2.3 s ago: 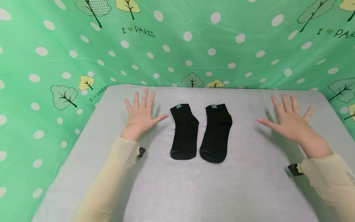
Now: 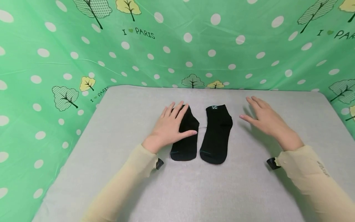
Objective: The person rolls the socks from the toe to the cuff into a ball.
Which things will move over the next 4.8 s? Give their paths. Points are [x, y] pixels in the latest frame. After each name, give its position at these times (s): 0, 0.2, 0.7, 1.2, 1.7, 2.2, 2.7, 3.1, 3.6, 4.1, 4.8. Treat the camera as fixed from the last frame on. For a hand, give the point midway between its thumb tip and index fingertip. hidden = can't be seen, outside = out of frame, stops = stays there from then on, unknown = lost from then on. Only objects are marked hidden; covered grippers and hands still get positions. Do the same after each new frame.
black ankle sock: [217, 134] [217, 134] [217, 134] [217, 134] [217, 134] [218, 132] [214, 128] [205, 125] [190, 127] [186, 129] [186, 131]
left hand: [190, 118] [194, 122] [205, 133] [208, 142] [208, 145] [209, 143] [204, 140] [194, 134] [178, 135] [173, 139] [176, 142]
right hand: [243, 106] [241, 106] [234, 107] [227, 110] [223, 112] [222, 110] [220, 102] [212, 97] [196, 99] [187, 103] [199, 106]

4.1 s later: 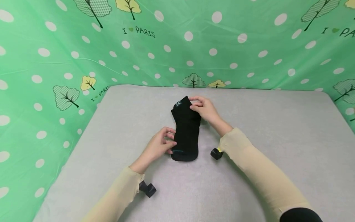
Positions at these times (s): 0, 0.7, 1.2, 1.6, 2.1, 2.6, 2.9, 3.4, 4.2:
left hand: [173, 139] [177, 142] [179, 148] [178, 153] [177, 157] [176, 153] [175, 149] [178, 146] [176, 139]
right hand: [188, 102] [200, 106] [194, 134] [191, 147] [190, 152] [191, 154] [190, 155] [190, 152] [192, 143]

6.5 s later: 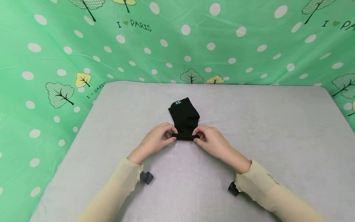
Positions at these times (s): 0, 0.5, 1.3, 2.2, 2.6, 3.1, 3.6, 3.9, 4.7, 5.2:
left hand: [174, 137] [174, 133] [174, 130] [176, 130] [175, 129] [173, 130] [173, 125] [176, 126] [177, 123] [178, 122]
right hand: [192, 139] [194, 133] [195, 131] [193, 132] [192, 131] [191, 130] [192, 126] [192, 124] [189, 124] [190, 122]

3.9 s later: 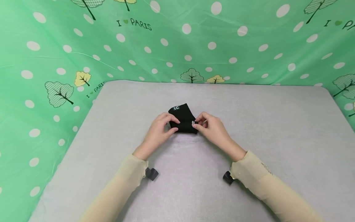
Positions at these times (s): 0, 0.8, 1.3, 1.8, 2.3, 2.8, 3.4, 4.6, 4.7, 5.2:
black ankle sock: [183, 120] [182, 118] [183, 118] [183, 118] [183, 124] [185, 123] [185, 118] [188, 110] [188, 111] [192, 121]
black ankle sock: [183, 120] [182, 118] [183, 118] [183, 118] [183, 124] [185, 123] [185, 118] [188, 110] [188, 111] [192, 121]
left hand: [176, 126] [177, 123] [178, 122] [179, 123] [176, 128] [179, 125] [180, 117] [182, 106] [182, 107] [192, 115]
right hand: [192, 124] [189, 124] [190, 122] [190, 124] [187, 127] [189, 122] [188, 120] [189, 110] [190, 109] [196, 112]

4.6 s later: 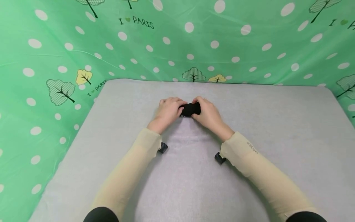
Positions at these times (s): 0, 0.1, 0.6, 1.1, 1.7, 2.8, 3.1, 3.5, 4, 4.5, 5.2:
black ankle sock: [190, 110] [190, 110] [194, 120] [197, 121] [202, 124] [200, 117] [204, 118] [205, 119] [204, 119] [210, 123] [211, 128]
black ankle sock: [190, 110] [190, 110] [194, 120] [197, 121] [202, 124] [200, 117] [204, 118] [205, 119] [204, 119] [210, 123] [211, 128]
left hand: [183, 105] [184, 107] [194, 115] [195, 113] [202, 117] [194, 109] [197, 113] [198, 115] [198, 114] [207, 122] [209, 126]
right hand: [191, 109] [192, 109] [198, 112] [203, 119] [208, 118] [209, 116] [210, 114] [209, 116] [212, 116] [218, 112] [215, 118]

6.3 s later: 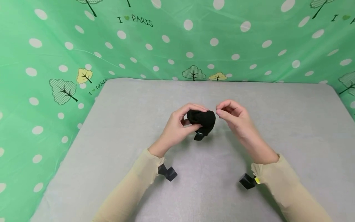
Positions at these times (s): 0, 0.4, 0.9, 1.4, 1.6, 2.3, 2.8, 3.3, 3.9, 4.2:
black ankle sock: [203, 122] [198, 118] [193, 111] [188, 95] [189, 98] [195, 102] [201, 111] [201, 113] [199, 114] [197, 114]
black ankle sock: [203, 122] [198, 118] [193, 111] [188, 95] [189, 98] [195, 102] [201, 111] [201, 113] [199, 114] [197, 114]
left hand: [203, 119] [198, 113] [188, 104] [179, 92] [181, 93] [188, 100] [200, 106] [199, 107] [196, 106] [194, 106]
right hand: [216, 111] [207, 125] [205, 130] unknown

